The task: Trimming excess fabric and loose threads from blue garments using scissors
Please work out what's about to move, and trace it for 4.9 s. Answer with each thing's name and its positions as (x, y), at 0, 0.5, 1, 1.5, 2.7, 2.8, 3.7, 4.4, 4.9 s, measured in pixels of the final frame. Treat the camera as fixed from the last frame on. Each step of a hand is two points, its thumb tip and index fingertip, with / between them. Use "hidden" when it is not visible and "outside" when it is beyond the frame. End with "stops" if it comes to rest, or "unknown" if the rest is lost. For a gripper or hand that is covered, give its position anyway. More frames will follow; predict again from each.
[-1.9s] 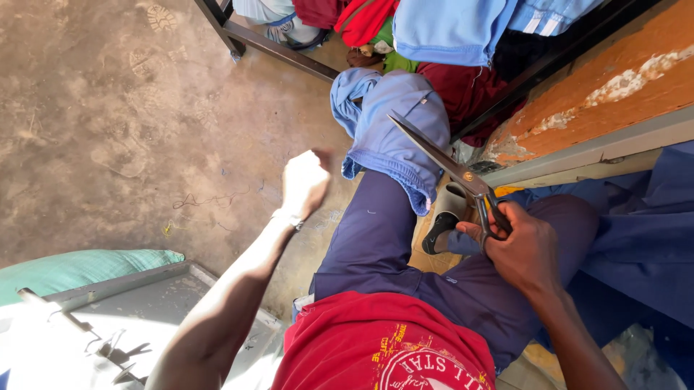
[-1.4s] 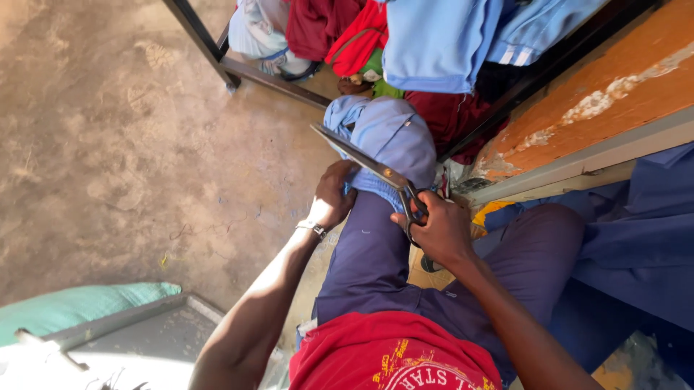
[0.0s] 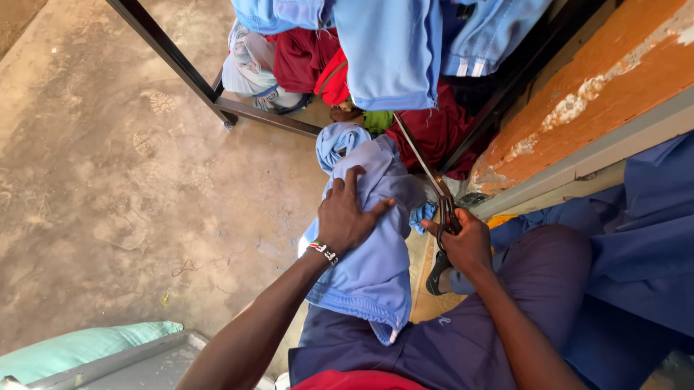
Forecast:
large black-handled scissors: (436, 184) (450, 187) (448, 183) (449, 184) (386, 164) (390, 164) (413, 159) (464, 211) (456, 230)
left hand: (394, 201)/(363, 173) (372, 165)/(360, 169) (344, 249)/(327, 264) (347, 246)/(346, 238) (347, 205)/(346, 197) (346, 204)/(342, 201) (377, 210)/(372, 211) (368, 202)/(372, 201) (369, 195)/(371, 197)
right hand: (427, 221)/(446, 231) (436, 225)/(458, 236) (438, 222)/(457, 232) (426, 219)/(440, 226) (392, 200)/(404, 198) (397, 209)/(404, 204) (397, 202)/(408, 204) (465, 255)/(493, 250) (471, 274)/(500, 266)

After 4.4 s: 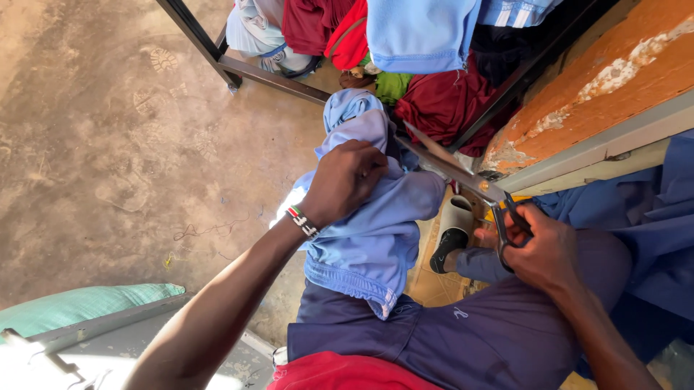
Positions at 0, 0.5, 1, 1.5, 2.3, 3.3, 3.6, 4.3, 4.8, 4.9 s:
large black-handled scissors: (481, 187) (471, 208) (469, 210) (472, 213) (420, 149) (424, 156) (409, 184) (406, 175) (412, 182) (411, 184)
left hand: (379, 171)/(384, 170) (381, 164)/(383, 166) (371, 163)/(377, 170) (374, 165)/(380, 172) (350, 180)/(355, 162) (360, 196)/(365, 190) (361, 209)/(367, 207) (380, 219)/(377, 212) (397, 228)/(370, 222) (399, 223)/(369, 220)
right hand: (479, 234)/(509, 231) (484, 255)/(516, 248) (485, 254)/(517, 250) (491, 259)/(523, 259) (413, 197)/(437, 197) (415, 204)/(427, 202) (398, 241)/(410, 234) (400, 221)/(408, 213) (392, 238)/(401, 230) (389, 241)/(400, 233)

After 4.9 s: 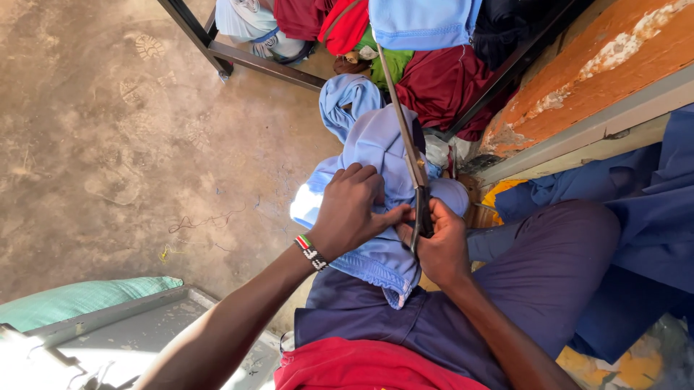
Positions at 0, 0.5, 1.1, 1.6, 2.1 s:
large black-handled scissors: (415, 166) (414, 165) (422, 135) (390, 150) (408, 158)
left hand: (406, 204)/(375, 202) (393, 221)/(389, 196) (390, 179)/(392, 169) (373, 175)/(375, 169) (402, 197)/(388, 174)
right hand: (394, 225)/(405, 216) (414, 209)/(419, 205) (423, 195)/(442, 186) (390, 195)/(414, 198) (401, 214)/(410, 213)

